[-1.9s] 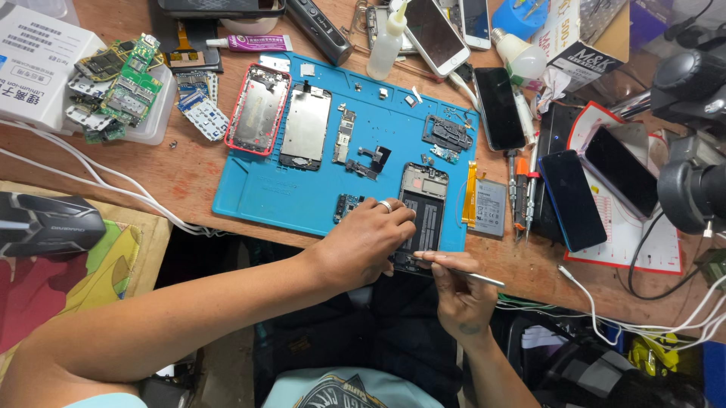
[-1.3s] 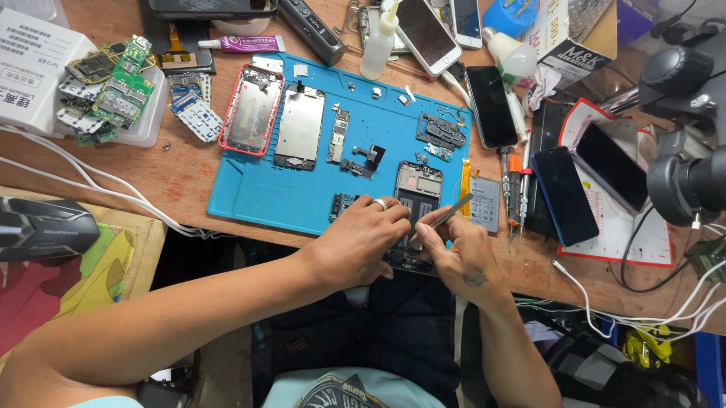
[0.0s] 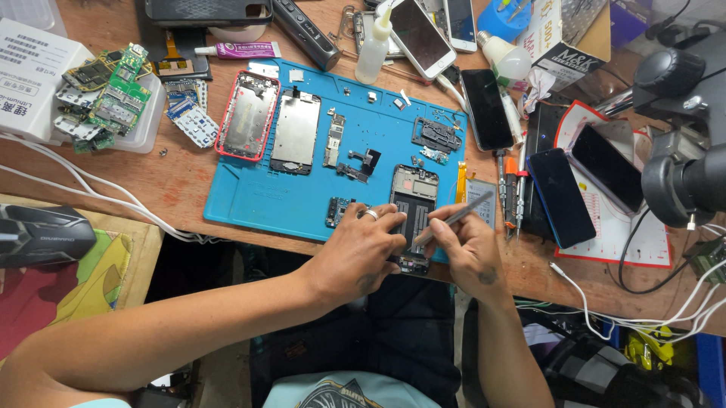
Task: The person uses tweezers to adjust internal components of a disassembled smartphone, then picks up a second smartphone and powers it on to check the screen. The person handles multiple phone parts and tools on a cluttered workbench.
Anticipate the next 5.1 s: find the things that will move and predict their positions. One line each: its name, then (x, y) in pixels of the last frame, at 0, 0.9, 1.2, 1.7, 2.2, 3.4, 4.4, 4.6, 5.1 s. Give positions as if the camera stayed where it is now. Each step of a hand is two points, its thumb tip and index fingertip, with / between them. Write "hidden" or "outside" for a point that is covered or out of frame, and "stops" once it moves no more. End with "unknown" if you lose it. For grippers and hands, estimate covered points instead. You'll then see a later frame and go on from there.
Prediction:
metal tweezers: (456, 218) (443, 259) (440, 260) (444, 255) (503, 214) (458, 174) (524, 232) (487, 270) (452, 288)
small dark phone component: hidden hidden hidden (413, 258) (470, 219) (431, 167) stops
left hand: (394, 273)/(398, 250) (399, 262)/(394, 258) (403, 263)/(404, 259) (412, 258)/(411, 250) (399, 277)/(397, 256) (401, 290)/(403, 265) (386, 293)/(399, 255) (381, 290)/(390, 248) (381, 289)/(390, 251)
right hand: (437, 222)/(430, 218) (414, 270)/(419, 260) (412, 269)/(415, 263) (421, 269)/(423, 260) (472, 217)/(472, 208) (434, 172)/(435, 157) (509, 226)/(481, 208) (475, 274)/(464, 260) (423, 288)/(424, 279)

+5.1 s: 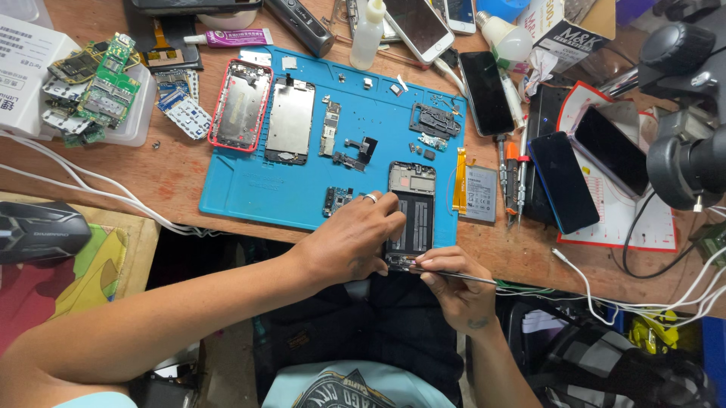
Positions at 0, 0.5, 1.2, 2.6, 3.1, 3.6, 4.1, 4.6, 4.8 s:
metal tweezers: (454, 274) (453, 268) (462, 253) (502, 264) (503, 260) (502, 256) (500, 254) (513, 242) (516, 216)
left hand: (381, 276)/(390, 238) (381, 277)/(388, 238) (384, 277)/(392, 235) (387, 337)/(379, 329) (377, 327)/(369, 325) (379, 328)/(369, 323) (393, 329)/(378, 323) (410, 301)/(408, 284) (396, 287)/(409, 263)
right hand: (423, 275)/(425, 266) (426, 266)/(428, 258) (449, 256)/(446, 251) (495, 269)/(489, 260) (494, 263)/(489, 256) (492, 260)/(490, 252) (490, 256)/(487, 249) (495, 242)/(497, 212) (492, 223)/(532, 185)

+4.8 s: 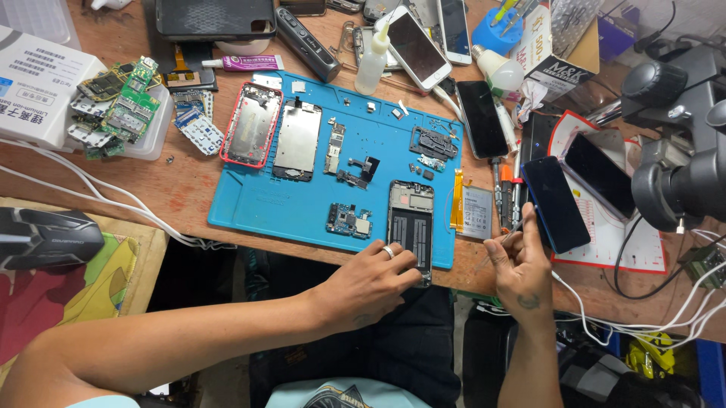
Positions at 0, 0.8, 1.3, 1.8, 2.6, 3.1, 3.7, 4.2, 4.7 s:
opened black smartphone chassis: (411, 233) (411, 235) (416, 237) (420, 234) (429, 223) (428, 221) (428, 219) (426, 209) (425, 210)
metal tweezers: (510, 232) (498, 215) (498, 215) (498, 215) (498, 215) (498, 215) (501, 219) (493, 264) (473, 270)
left hand: (395, 301)/(408, 278) (393, 293)/(410, 281) (410, 295)/(420, 282) (418, 296)/(425, 276) (408, 257)/(396, 257) (406, 254)/(397, 253) (406, 253)/(397, 251) (405, 243)/(396, 236) (404, 238)/(398, 227)
right hand: (488, 240)/(526, 205) (482, 231)/(502, 205) (453, 269)/(461, 233) (451, 266)/(459, 225) (451, 253)/(460, 231) (463, 240)/(474, 227) (503, 238)/(513, 220) (480, 266)/(495, 258) (452, 267)/(466, 261)

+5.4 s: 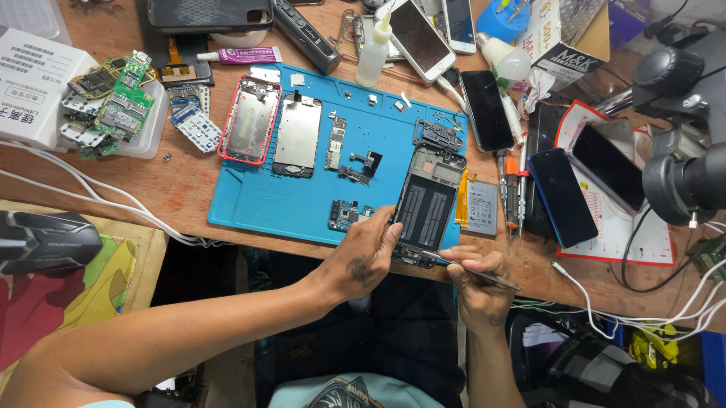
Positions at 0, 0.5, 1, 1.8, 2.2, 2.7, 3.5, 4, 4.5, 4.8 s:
opened black smartphone chassis: (429, 205) (432, 205) (432, 207) (433, 206) (433, 206) (437, 207) (438, 207) (437, 205) (440, 217) (443, 209)
left hand: (403, 223)/(396, 230) (402, 225)/(403, 224) (403, 224)/(402, 227) (404, 225)/(407, 219) (406, 226)/(408, 225) (410, 229)/(413, 226) (412, 229)/(411, 231) (411, 227)/(412, 227) (414, 241)/(417, 232) (415, 233)/(417, 227)

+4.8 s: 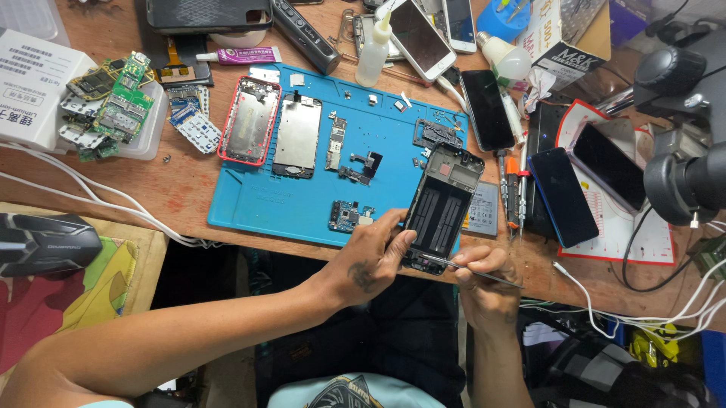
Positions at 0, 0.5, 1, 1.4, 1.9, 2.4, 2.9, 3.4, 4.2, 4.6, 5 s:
opened black smartphone chassis: (442, 209) (442, 205) (444, 205) (444, 208) (434, 214) (431, 209) (430, 216) (425, 223) (420, 227) stops
metal tweezers: (472, 271) (488, 273) (476, 274) (534, 268) (507, 247) (502, 219) (502, 219) hidden hidden hidden hidden
left hand: (414, 233)/(417, 227) (413, 236)/(409, 224) (416, 235)/(413, 225) (415, 239)/(412, 225) (412, 244)/(406, 232) (410, 244)/(403, 232) (423, 260)/(419, 224) (421, 236)/(397, 172) (419, 242)/(398, 159) (416, 240)/(404, 158) (411, 241)/(399, 161)
right hand: (462, 274)/(474, 270) (470, 274)/(484, 271) (462, 278)/(475, 273) (523, 266)/(529, 261) (490, 245)/(519, 211) (492, 237)/(517, 214) (430, 256)/(438, 185) (448, 261)/(404, 206) (427, 271)/(390, 203) stops

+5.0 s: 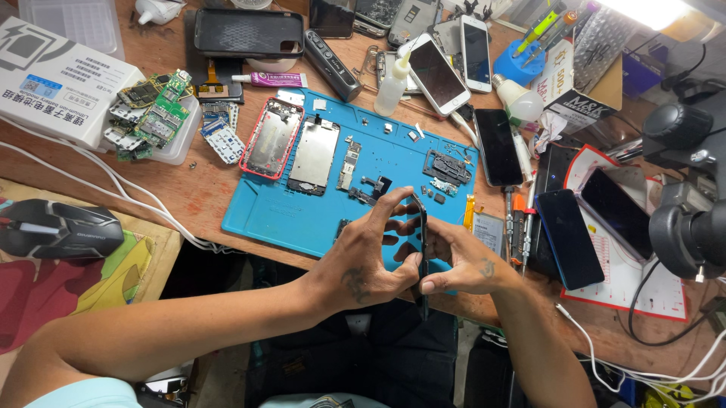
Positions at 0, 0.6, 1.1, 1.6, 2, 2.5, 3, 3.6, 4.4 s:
left hand: (416, 263)/(411, 188) (412, 263)/(408, 193) (414, 257)/(410, 200) (412, 263)/(401, 201) (406, 260)/(401, 203) (403, 254)/(400, 208) (402, 251)/(399, 207) (400, 251)/(395, 207) (402, 257)/(401, 209)
right hand: (425, 291)/(398, 226) (420, 290)/(399, 227) (425, 296)/(400, 229) (422, 297)/(400, 242) (416, 295)/(398, 243) (422, 301)/(399, 238) (419, 297)/(396, 240) (419, 301)/(394, 240) (419, 302)/(398, 234)

